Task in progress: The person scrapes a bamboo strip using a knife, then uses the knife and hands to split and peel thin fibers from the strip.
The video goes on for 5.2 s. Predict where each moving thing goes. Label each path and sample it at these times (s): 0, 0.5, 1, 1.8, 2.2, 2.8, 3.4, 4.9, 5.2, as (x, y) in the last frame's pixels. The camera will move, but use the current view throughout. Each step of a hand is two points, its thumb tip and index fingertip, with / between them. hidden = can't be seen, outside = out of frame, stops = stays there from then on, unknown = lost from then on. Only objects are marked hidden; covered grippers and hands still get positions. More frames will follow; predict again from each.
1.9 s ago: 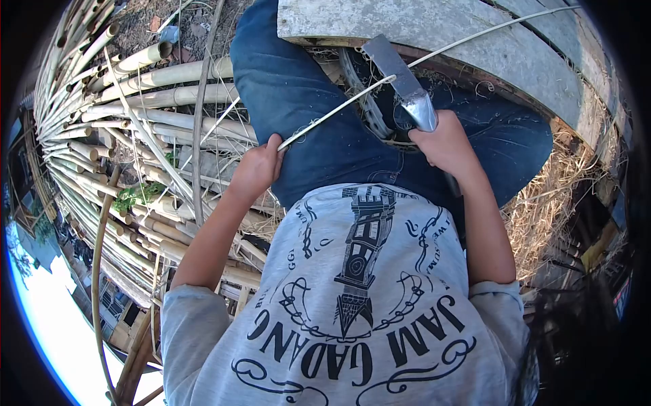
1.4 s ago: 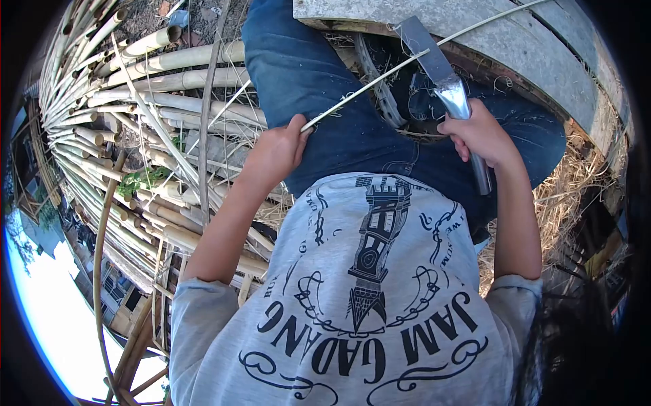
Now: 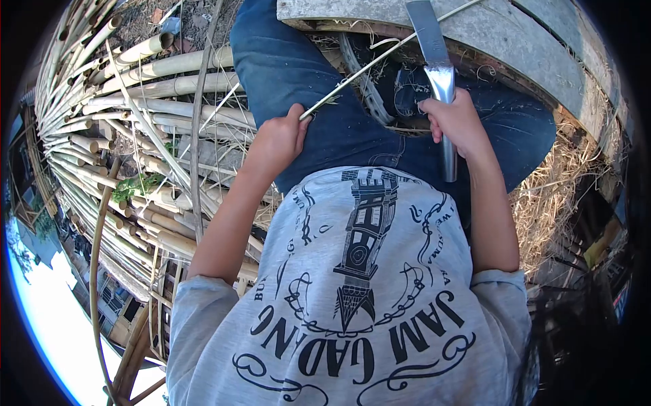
metal knife with broad blade: (439, 71) (431, 78) (417, 86) (390, 99) (426, 88) (413, 105) (436, 113) (448, 119) (451, 121)
long thin bamboo strip: (387, 53) (382, 55) (385, 57) (391, 57) (394, 60) (412, 66) (433, 69) stops
left hand: (306, 119)/(297, 119) (308, 120)/(298, 119) (310, 121)/(296, 121) (311, 122)/(297, 120) (322, 124)/(306, 124) (356, 132)/(330, 125) (374, 122)/(358, 117) (385, 111)/(379, 100) (386, 110)/(380, 102)
right hand: (417, 106)/(426, 112) (407, 117)/(415, 122) (404, 128)/(411, 130) (396, 137)/(401, 137) (408, 127)/(415, 132) (412, 140)/(419, 143) (430, 152)/(437, 153) (437, 150)/(446, 151) (433, 158)/(443, 163)

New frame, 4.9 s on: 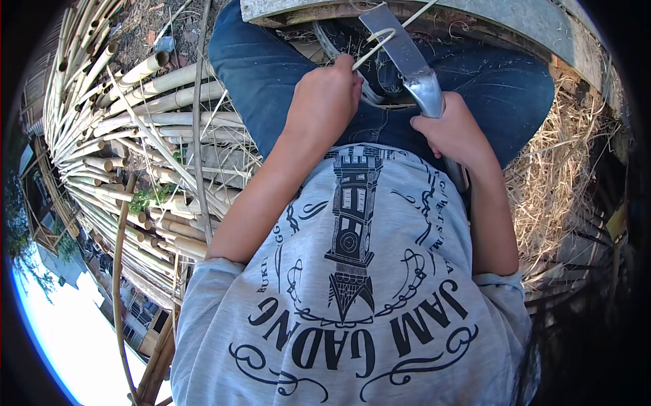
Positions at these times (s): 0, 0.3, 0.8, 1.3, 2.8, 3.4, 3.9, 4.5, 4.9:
metal knife with broad blade: (420, 79) (421, 80) (419, 79) (415, 81) (406, 81) (403, 82) (397, 82) (392, 81) (388, 82)
long thin bamboo strip: (395, 32) (395, 33) (395, 30) (384, 40) (376, 37) (372, 37) (369, 36) (365, 35) (363, 36)
curled bamboo shaving: (380, 33) (367, 37) (365, 31) (355, 36) (347, 34) (335, 44) (341, 34) (337, 41) (334, 50)
left hand: (354, 84)/(345, 74) (353, 82)/(345, 76) (353, 80)/(348, 70) (354, 79)/(341, 69) (333, 83)/(319, 89) (331, 80)/(316, 85) (327, 77)/(315, 79) stops
right hand: (415, 114)/(426, 114) (409, 122)/(422, 126) (411, 128)/(415, 125) (408, 128)/(418, 123) (405, 128)/(414, 128) (400, 129)/(412, 131) (398, 129)/(406, 130) (395, 127)/(404, 127) (392, 129)/(400, 127)

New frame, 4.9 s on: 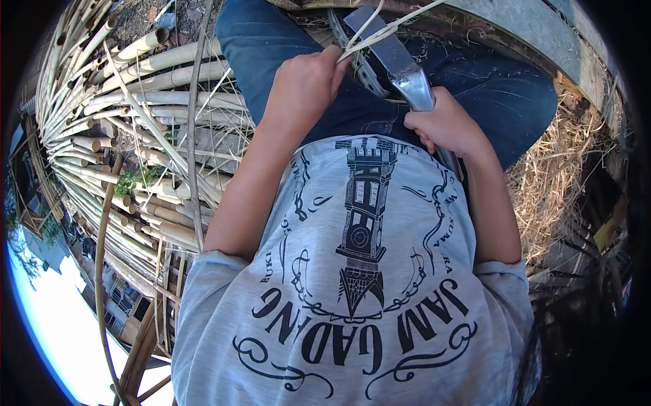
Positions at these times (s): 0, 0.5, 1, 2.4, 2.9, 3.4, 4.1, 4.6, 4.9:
metal knife with broad blade: (408, 76) (406, 74) (409, 75) (407, 80) (406, 81) (383, 93) (439, 44) (446, 38) (438, 38)
long thin bamboo strip: (390, 27) (385, 25) (391, 21) (401, 12) (403, 10) (395, 12) (395, 3) (434, 8) (451, 2)
curled bamboo shaving: (358, 37) (352, 32) (351, 30) (346, 36) (333, 39) (295, 91) (341, 16) (394, 59) (384, 59)
left hand: (346, 62)/(335, 60) (344, 57)/(341, 47) (348, 53)/(344, 43) (351, 51)/(355, 42) (350, 51)/(354, 46) (355, 47)/(359, 38) (334, 44)/(334, 40) (359, 60)/(362, 76) (369, 66)/(365, 90)
right hand: (407, 123)/(415, 121) (406, 125)/(414, 121) (408, 125)/(415, 123) (406, 134)/(417, 132) (407, 136)/(416, 137) (396, 146)/(401, 139) (405, 81)/(419, 92) (385, 78)/(397, 52) (382, 75)/(394, 56)

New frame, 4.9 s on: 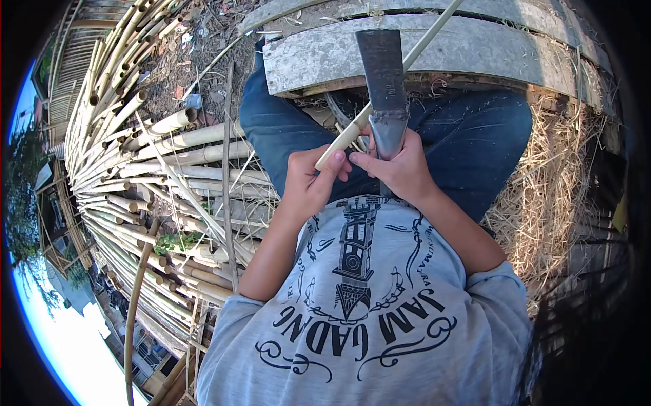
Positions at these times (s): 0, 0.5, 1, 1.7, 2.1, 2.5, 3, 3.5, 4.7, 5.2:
metal knife with broad blade: (389, 114) (410, 118) hidden (376, 120) (448, 92) (451, 84) (374, 124) (411, 112) (423, 144) (390, 134)
long thin bamboo strip: (392, 81) (369, 71) (389, 58) (406, 63) (400, 62) (412, 55) (420, 53) (424, 63) (428, 64) (419, 62)
left hand: (342, 151)/(347, 166) (317, 137)/(328, 158) (310, 135)/(325, 153) (337, 144)/(339, 169) (329, 141)/(332, 164) (355, 143)/(345, 158) (360, 142)/(344, 151) (353, 156)/(342, 164) (351, 165)/(339, 167) (343, 160)/(331, 160)
right hand: (354, 154)/(361, 138) (374, 153)/(386, 151) (624, 186)/(629, 191) (351, 151)/(362, 143) (412, 109)/(422, 112) (428, 102)/(434, 107) (392, 141)/(396, 124) (418, 130)/(428, 122) (441, 147)/(450, 142) (394, 153)/(418, 140)

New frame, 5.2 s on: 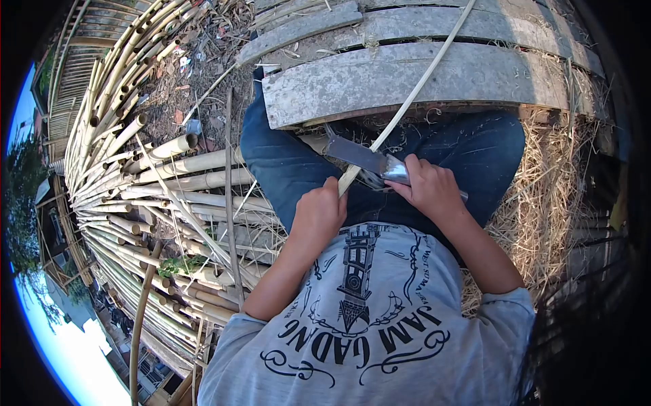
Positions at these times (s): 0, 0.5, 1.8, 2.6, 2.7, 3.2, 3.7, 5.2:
metal knife with broad blade: (388, 166) (457, 124) (430, 127) (400, 155) (401, 156) (482, 103) (412, 134) (385, 164)
long thin bamboo strip: (414, 94) (388, 94) (394, 113) (393, 121) (393, 124) (382, 134) stops
left hand: (343, 193)/(333, 194) (314, 198)/(305, 197) (312, 228)/(305, 229) (310, 241)/(304, 239) (310, 244)/(305, 240) (297, 264)/(293, 258) (304, 249)/(298, 246) (319, 222)/(311, 225)
right hand: (391, 185)/(414, 171) (450, 143)/(470, 145) (426, 144)/(452, 144) (396, 171)/(425, 165) (397, 171)/(426, 164) (471, 113)/(490, 126) (404, 150)/(431, 151) (381, 174)/(413, 167)

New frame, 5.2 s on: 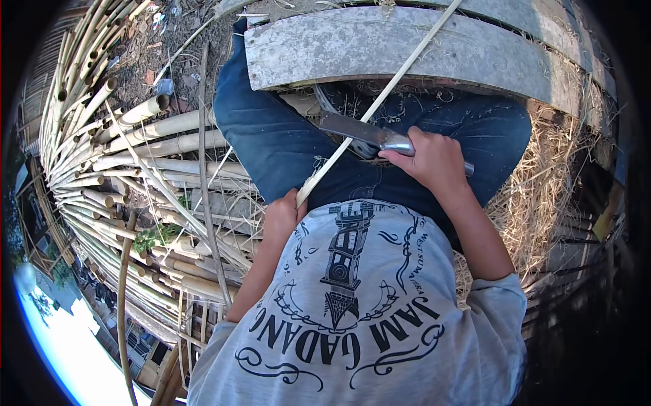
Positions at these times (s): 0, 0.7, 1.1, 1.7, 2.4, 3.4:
metal knife with broad blade: (388, 140) (425, 101) (465, 79) (472, 77) (487, 49) (518, 23)
long thin bamboo strip: (378, 101) (374, 104) (376, 101) (385, 93) (397, 75) (411, 67)
right hand: (383, 153)/(417, 147) (420, 111)/(449, 120) (454, 89)/(481, 103) (471, 84)/(499, 95) (481, 60)/(509, 71) (513, 35)/(533, 49)

